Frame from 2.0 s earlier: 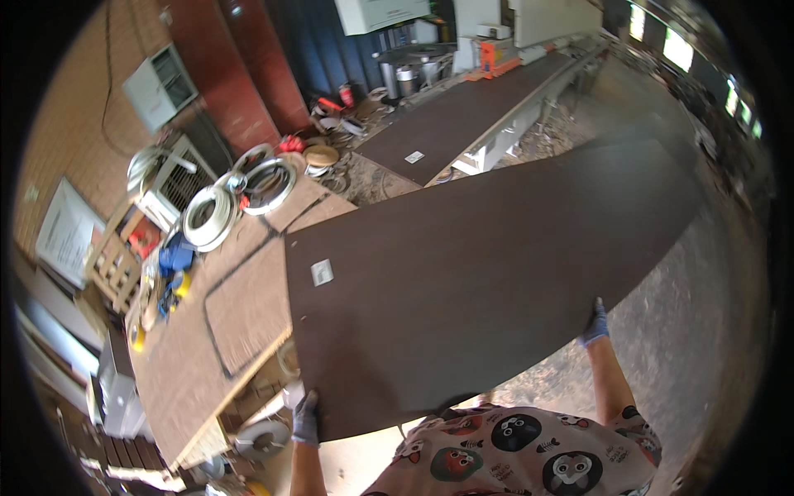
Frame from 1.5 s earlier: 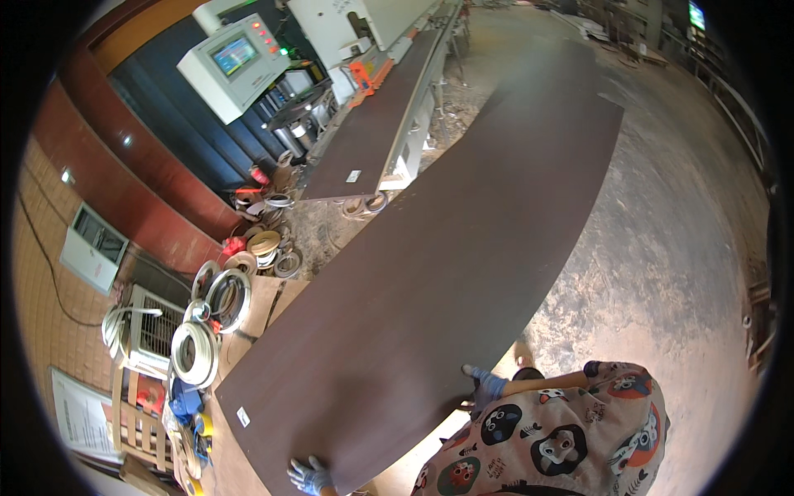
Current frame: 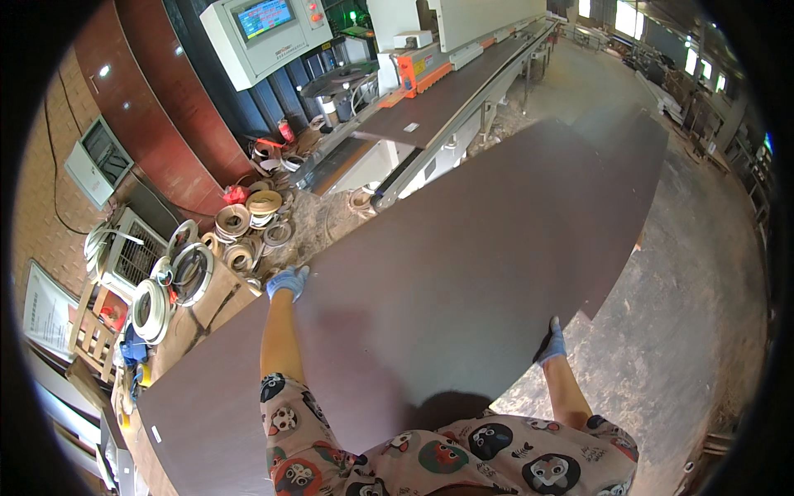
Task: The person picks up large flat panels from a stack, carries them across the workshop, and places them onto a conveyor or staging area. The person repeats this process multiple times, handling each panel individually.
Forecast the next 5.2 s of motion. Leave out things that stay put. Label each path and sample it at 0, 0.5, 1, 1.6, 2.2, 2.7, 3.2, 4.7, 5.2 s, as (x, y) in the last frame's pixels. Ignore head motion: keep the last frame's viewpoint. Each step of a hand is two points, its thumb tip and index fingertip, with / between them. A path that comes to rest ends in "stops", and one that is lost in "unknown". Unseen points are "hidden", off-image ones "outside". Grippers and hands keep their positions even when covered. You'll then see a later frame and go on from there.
large dark brown panel with white label: (416, 322) (339, 293) (303, 295) (315, 249) (331, 222) (343, 207) (353, 196) (386, 181) (364, 201)
large dark brown panel with white label: (627, 174) (627, 174) (627, 174) (627, 174) (627, 174) (627, 174) (627, 174) (581, 189) (592, 188)
left hand: (305, 268)/(292, 270) (223, 302)/(215, 303) (232, 350)/(219, 338) (301, 423)/(293, 405) (307, 403)/(298, 377) (308, 397)/(303, 372) (311, 395)/(307, 369) (400, 288)/(390, 259) (387, 324)/(372, 296)
right hand: (554, 315)/(536, 313) (452, 303)/(442, 308) (404, 289)/(393, 295) (413, 254)/(410, 257) (415, 228)/(411, 234) (420, 225)/(416, 230) (423, 218)/(419, 224) (590, 303)/(604, 304) (601, 297)/(598, 302)

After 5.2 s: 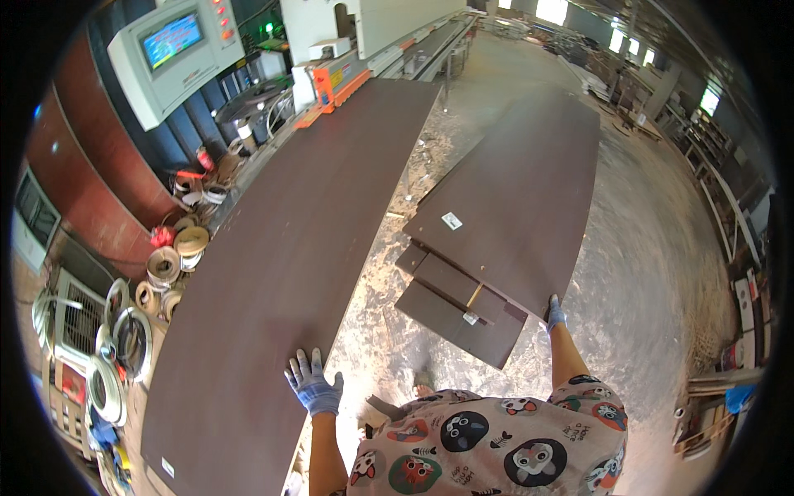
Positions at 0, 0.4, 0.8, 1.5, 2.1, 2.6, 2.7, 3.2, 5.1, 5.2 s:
large dark brown panel with white label: (285, 248) (262, 282) (257, 310) (263, 298) (403, 70) stops
large dark brown panel with white label: (527, 186) (512, 204) (496, 263) (490, 306) (490, 308) (489, 296) (495, 295) (484, 320) (427, 319) (420, 321)
left hand: (339, 375)/(316, 350) (318, 408)/(292, 388) (299, 462)/(270, 446) (307, 437)/(273, 415) (436, 457)/(426, 442) (445, 446)/(447, 438) (443, 444)/(444, 438) (421, 475)/(421, 466) (308, 294)/(295, 300) (304, 294)/(290, 299)
right hand: (551, 293)/(548, 297) (530, 309)/(526, 313) (493, 392)/(484, 393) (482, 440)/(470, 437) (507, 413)/(486, 413) (525, 383)/(506, 384) (527, 377)/(508, 378) (544, 362)/(523, 363) (538, 323)/(522, 324) (537, 322)/(520, 324)

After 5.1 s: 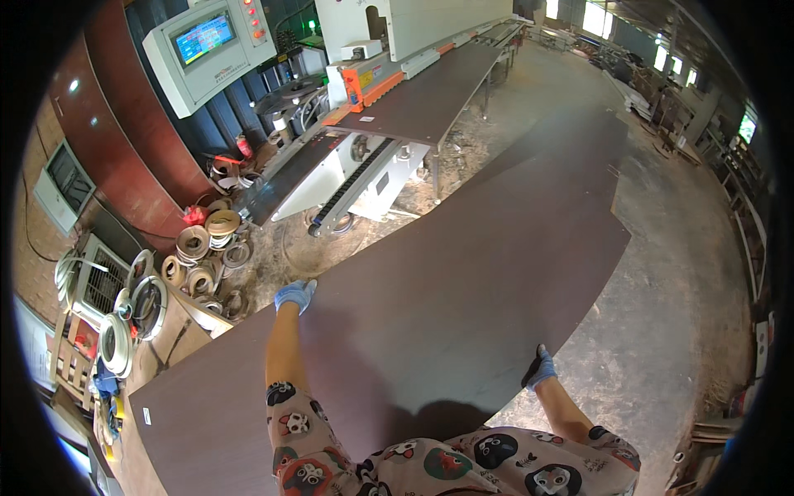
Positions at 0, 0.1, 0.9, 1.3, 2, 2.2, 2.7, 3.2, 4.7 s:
large dark brown panel with white label: (422, 322) (414, 325) (203, 326) (156, 295) (185, 226) (196, 205) (227, 165) (260, 152) (322, 183)
large dark brown panel with tape marks: (564, 146) (564, 146) (564, 146) (564, 146) (564, 146) (564, 146) (564, 146) (564, 146) (544, 204)
left hand: (311, 282)/(300, 286) (307, 282)/(295, 285) (189, 314)/(185, 318) (195, 348)/(188, 342) (280, 449)/(258, 426) (271, 439)/(256, 411) (270, 418)/(258, 391) (281, 409)/(265, 387) (328, 355)/(315, 324)
right hand: (537, 343)/(521, 342) (535, 342)/(519, 341) (405, 317)/(405, 328) (362, 290)/(353, 295) (347, 270)/(343, 275) (350, 258)/(347, 264) (354, 248)/(353, 254) (359, 244)/(358, 249) (557, 319)/(564, 324)

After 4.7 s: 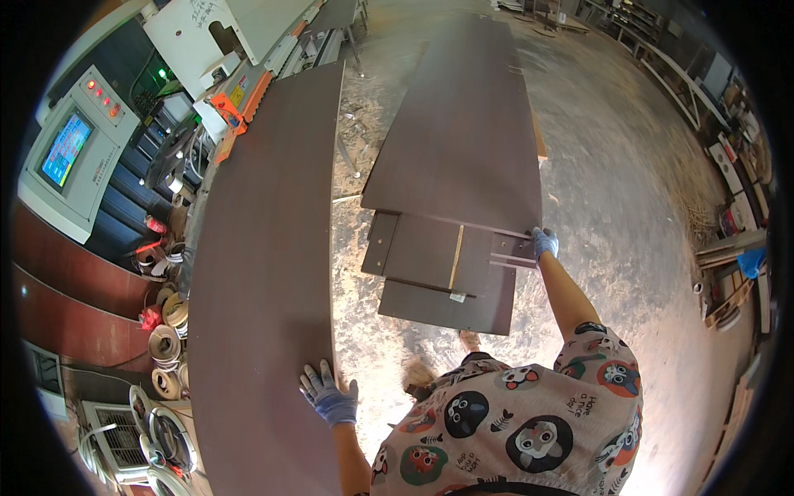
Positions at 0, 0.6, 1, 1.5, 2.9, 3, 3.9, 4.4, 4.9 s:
large dark brown panel with white label: (267, 260) (254, 290) (255, 279) (256, 265) (297, 43) stops
large dark brown panel with tape marks: (465, 130) (453, 139) (455, 137) (466, 171) (455, 182) (457, 187) (404, 309) (369, 346) (381, 306)
left hand: (353, 383)/(324, 364) (352, 396)/(320, 387) (347, 404)/(314, 399) (345, 415)/(308, 406) (409, 349)/(377, 340) (416, 353)/(385, 343) (400, 485)/(394, 474) outside (279, 439)/(257, 438)
right hand: (530, 228)/(538, 229) (522, 219)/(518, 224) (522, 219)/(517, 225) (535, 291)/(527, 295) (533, 265)/(512, 276) (533, 266)/(511, 277) (528, 224)/(505, 232) (458, 388)/(444, 395) (485, 341)/(467, 346)

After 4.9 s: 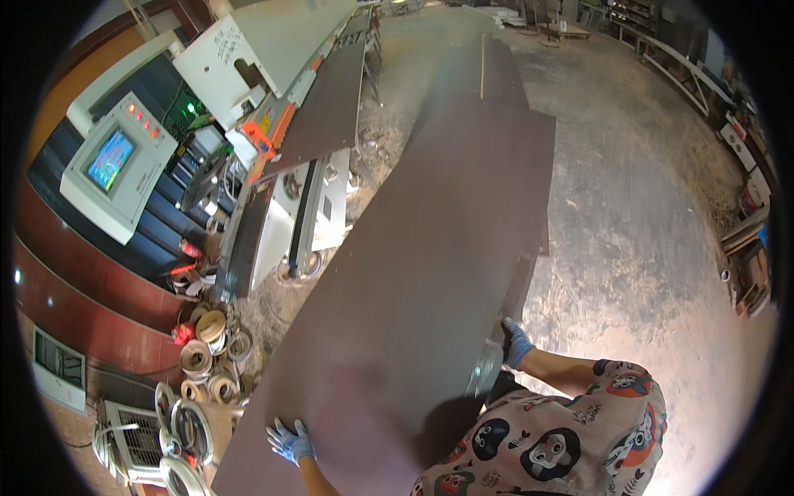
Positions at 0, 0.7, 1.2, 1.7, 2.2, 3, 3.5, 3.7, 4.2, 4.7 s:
large dark brown panel with tape marks: (403, 298) (410, 271) (354, 308) (306, 349) (280, 367) (262, 328) (261, 297) (269, 284) (272, 280) (277, 284)
left hand: (298, 423)/(275, 421) (294, 311)/(287, 321) (235, 391)/(234, 399) (234, 442)/(235, 450) (375, 488)/(347, 475) outside/(339, 481) (358, 485)/(337, 472) (369, 492)/(354, 472) (354, 441)/(338, 433) (370, 407)/(334, 381)
right hand: (501, 321)/(485, 329) (518, 256)/(505, 267) (454, 288)/(444, 301) (398, 316)/(398, 327) (366, 308)/(368, 321) (338, 292)/(337, 302) (338, 287)/(337, 297) (336, 283)/(335, 294) (342, 248)/(344, 259) (394, 249)/(396, 252)

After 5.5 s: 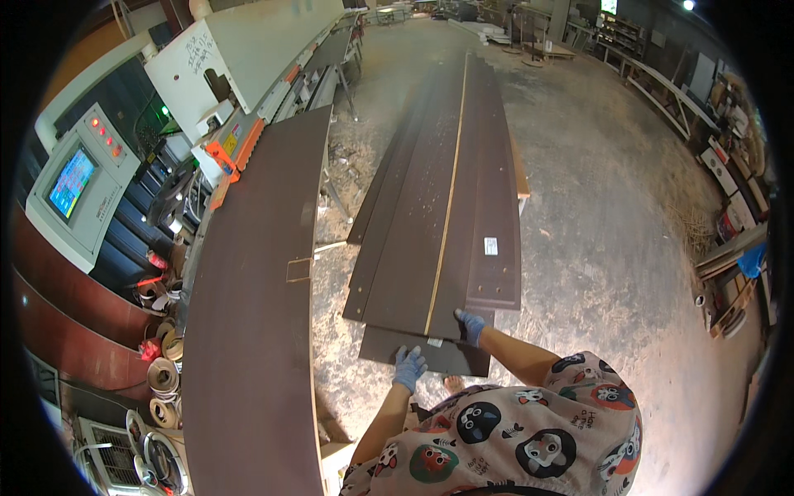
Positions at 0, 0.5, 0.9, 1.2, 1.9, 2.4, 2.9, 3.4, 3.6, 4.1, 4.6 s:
long narrow brown panel with tan stripe: (434, 198) (446, 207) (436, 270) (425, 313) (414, 326) (367, 395) (309, 453) (333, 397) (350, 372) (360, 328) (327, 415)
left hand: (417, 351)/(407, 344) (440, 359)/(436, 352) (411, 429)/(418, 423) (402, 475)/(405, 468) (415, 475)/(413, 470) outside outside outside outside (333, 488)/(332, 473) outside/(327, 494)
right hand: (455, 308)/(450, 314) (468, 331)/(464, 338) (436, 428)/(436, 430) (439, 411)/(439, 415) (459, 325)/(442, 336) (427, 351)/(416, 365) (341, 460)/(345, 480) (396, 353)/(380, 363) (423, 308)/(409, 315) (426, 289)/(414, 298) (444, 231)/(434, 242)

